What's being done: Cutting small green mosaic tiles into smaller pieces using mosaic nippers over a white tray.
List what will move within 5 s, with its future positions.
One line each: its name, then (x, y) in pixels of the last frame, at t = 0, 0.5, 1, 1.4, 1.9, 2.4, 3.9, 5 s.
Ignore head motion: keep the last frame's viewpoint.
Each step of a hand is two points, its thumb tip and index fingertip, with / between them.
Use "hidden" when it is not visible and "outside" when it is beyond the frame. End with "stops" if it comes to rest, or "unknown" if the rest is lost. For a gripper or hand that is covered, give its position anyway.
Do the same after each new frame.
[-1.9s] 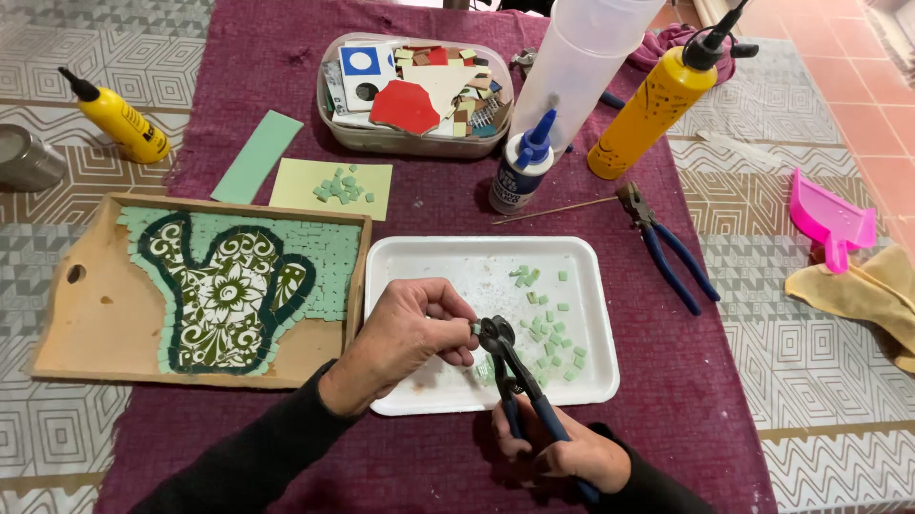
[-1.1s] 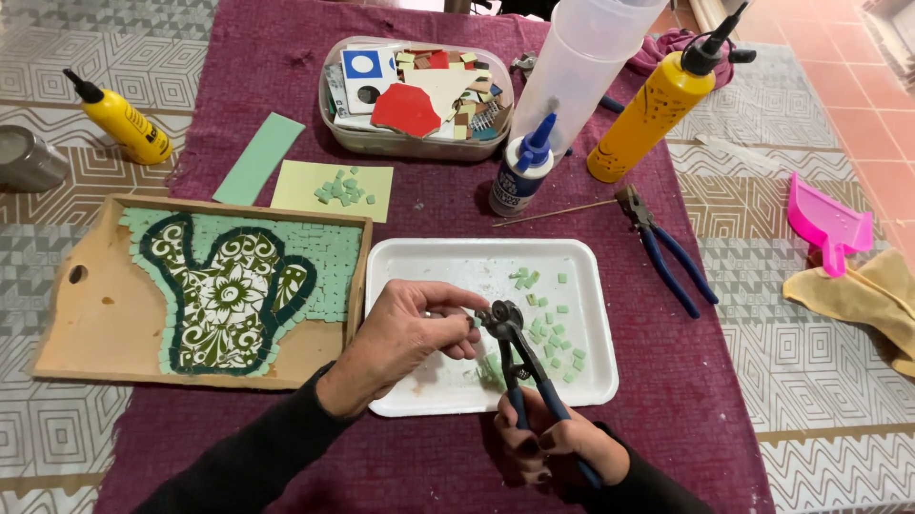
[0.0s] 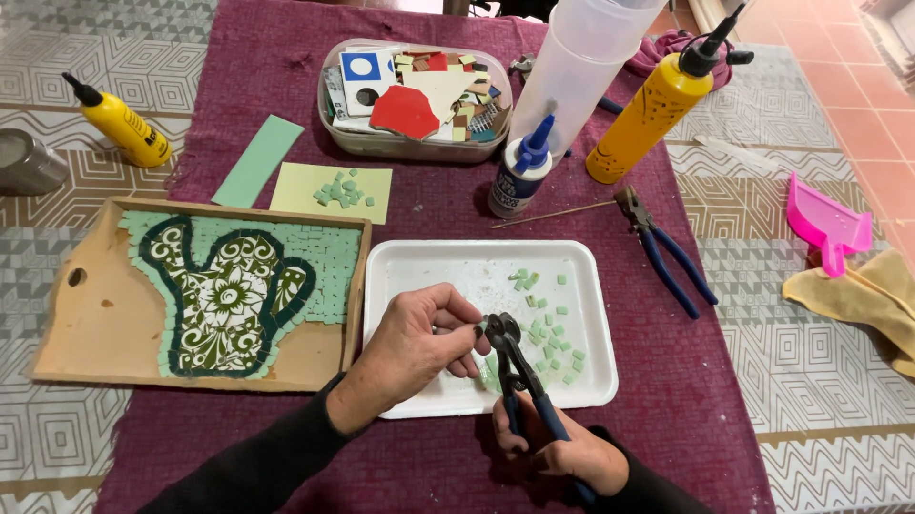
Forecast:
wheeled mosaic nippers with blue handles: (519, 383) (516, 386) (518, 382) (529, 368) (543, 366) (634, 346) (533, 370) (509, 387)
left hand: (472, 337)/(479, 330) (473, 338)/(477, 330) (470, 334)/(477, 326) (474, 334)/(492, 305) (485, 322)/(499, 307) (364, 180)/(374, 178) (465, 330)/(480, 310) (456, 338)/(460, 331)
right hand: (552, 466)/(502, 428) (545, 466)/(510, 437) (536, 457)/(511, 430) (548, 445)/(519, 416) (565, 441)/(529, 409) (622, 426)/(592, 375) (549, 447)/(521, 416) (547, 470)/(493, 433)

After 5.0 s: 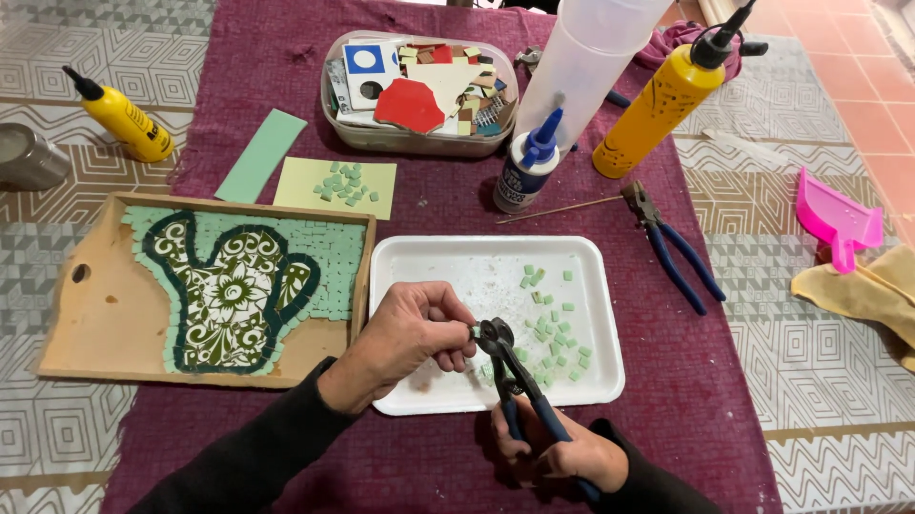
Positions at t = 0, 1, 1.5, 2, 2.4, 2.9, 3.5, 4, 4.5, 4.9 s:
small green mosaic tile: (476, 331) (474, 333) (474, 334) (477, 332) (465, 315) (481, 324) stops
left hand: (466, 338)/(471, 331) (465, 335)/(471, 330) (466, 336)/(471, 332) (467, 340)/(472, 324) (457, 328)/(478, 310) (468, 339)/(475, 323) (466, 340)/(475, 329) stops
right hand: (558, 471)/(502, 433) (550, 464)/(488, 428) (547, 464)/(512, 435) (555, 447)/(514, 423) (555, 447)/(513, 420) (553, 458)/(507, 423) (542, 454)/(515, 428) (547, 470)/(517, 447) (548, 470)/(502, 434) (550, 470)/(504, 433)

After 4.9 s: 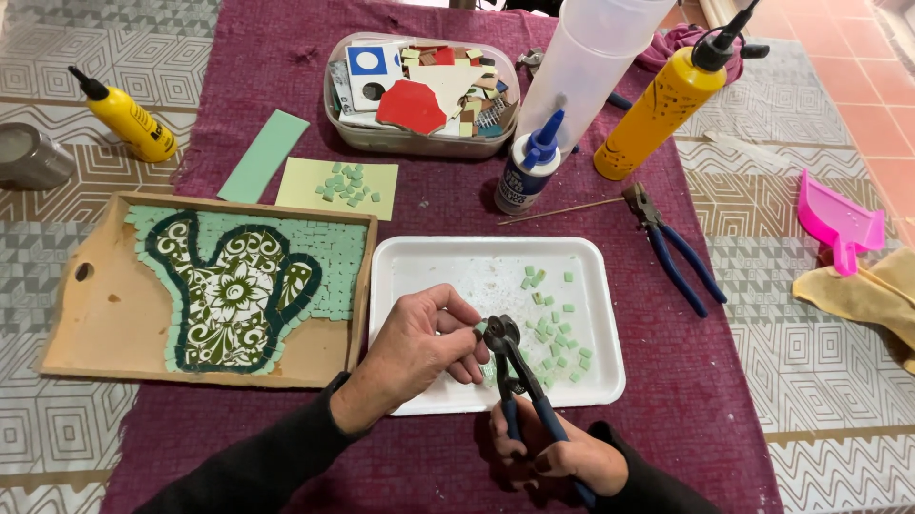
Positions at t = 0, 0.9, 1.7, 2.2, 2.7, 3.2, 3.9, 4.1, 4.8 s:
wheeled mosaic nippers with blue handles: (519, 385) (519, 382) (520, 387) (527, 374) (532, 370) (521, 384) stops
left hand: (471, 340)/(477, 328) (471, 338)/(477, 328) (469, 345)/(479, 333) (463, 329)/(490, 296) (465, 331)/(476, 325) (461, 330)/(472, 320) stops
right hand: (550, 467)/(504, 431) (548, 462)/(505, 430) (554, 466)/(506, 434) (549, 447)/(518, 419) (553, 447)/(518, 414) (548, 462)/(512, 429) (555, 465)/(506, 429) (546, 460)/(509, 429) (553, 461)/(490, 429)

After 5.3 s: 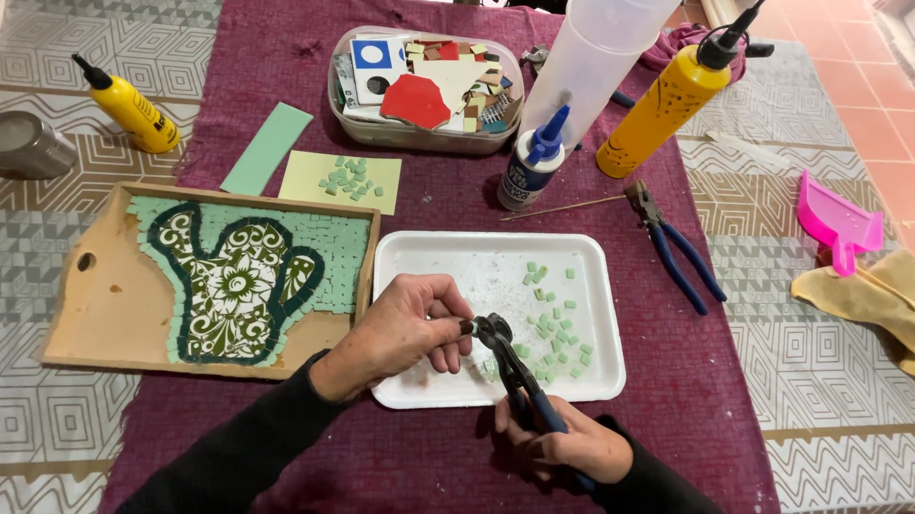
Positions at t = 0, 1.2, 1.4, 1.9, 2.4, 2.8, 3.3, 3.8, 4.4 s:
left hand: (461, 332)/(468, 325) (463, 325)/(479, 320) (469, 337)/(478, 322) (475, 347)/(475, 332) (473, 351)/(473, 334) (474, 350)/(476, 335) (474, 339)/(477, 331) stops
right hand: (545, 454)/(500, 430) (552, 446)/(512, 414) (550, 455)/(508, 425) (549, 463)/(511, 440) (552, 467)/(507, 439) (544, 470)/(512, 434) (538, 457)/(517, 437) (549, 460)/(497, 433) (530, 447)/(507, 437)

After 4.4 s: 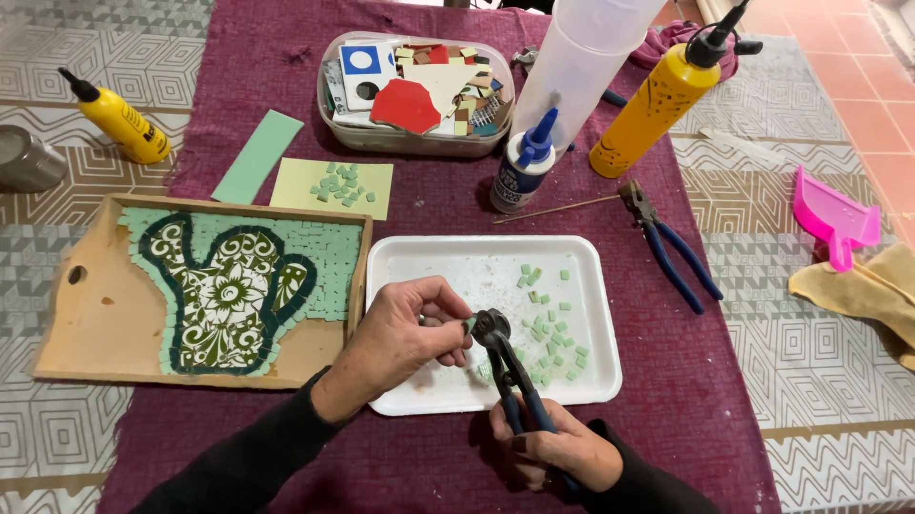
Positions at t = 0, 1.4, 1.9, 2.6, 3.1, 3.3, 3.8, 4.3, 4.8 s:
wheeled mosaic nippers with blue handles: (515, 381) (516, 387) (514, 389) (514, 388) (515, 391) (515, 387) (534, 366) stops
left hand: (463, 336)/(468, 325) (463, 337)/(469, 326) (470, 341)/(478, 333) (473, 342)/(477, 332) (475, 346)/(478, 336) (473, 341)/(479, 333) (474, 337)/(473, 301) (474, 338)/(495, 322) (468, 341)/(483, 305)
right hand: (525, 447)/(502, 438) (533, 454)/(509, 443) (542, 467)/(503, 439) (543, 466)/(500, 437) (544, 475)/(502, 438) (543, 468)/(505, 439) (560, 443)/(523, 416) (557, 451)/(519, 415) (557, 449)/(516, 419)

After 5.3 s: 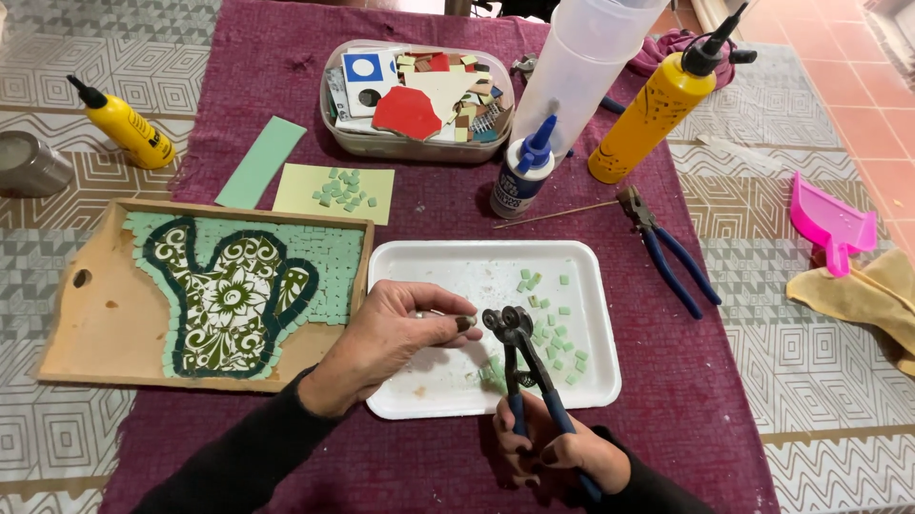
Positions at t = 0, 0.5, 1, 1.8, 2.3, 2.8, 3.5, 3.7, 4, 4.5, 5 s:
wheeled mosaic nippers with blue handles: (526, 377) (518, 389) (516, 388) (514, 394) (514, 393) (517, 391) (513, 393) (513, 394) (513, 394) (513, 394) (524, 375)
left hand: (458, 329)/(473, 314) (465, 335)/(469, 330) (463, 335)/(469, 329) (460, 339)/(469, 333) (465, 339)/(470, 335) (470, 340)/(475, 336) (467, 338)/(473, 336) (467, 340)/(474, 337) (463, 339)/(471, 333) (462, 340)/(469, 338) (470, 344)/(475, 336)
right hand: (554, 461)/(512, 426) (552, 471)/(503, 436) (554, 469)/(505, 434) (542, 474)/(507, 440) (547, 476)/(509, 442) (553, 473)/(510, 441) (546, 479)/(494, 443) (546, 486)/(485, 440) (550, 481)/(480, 436) (547, 473)/(502, 450) (550, 454)/(513, 426)

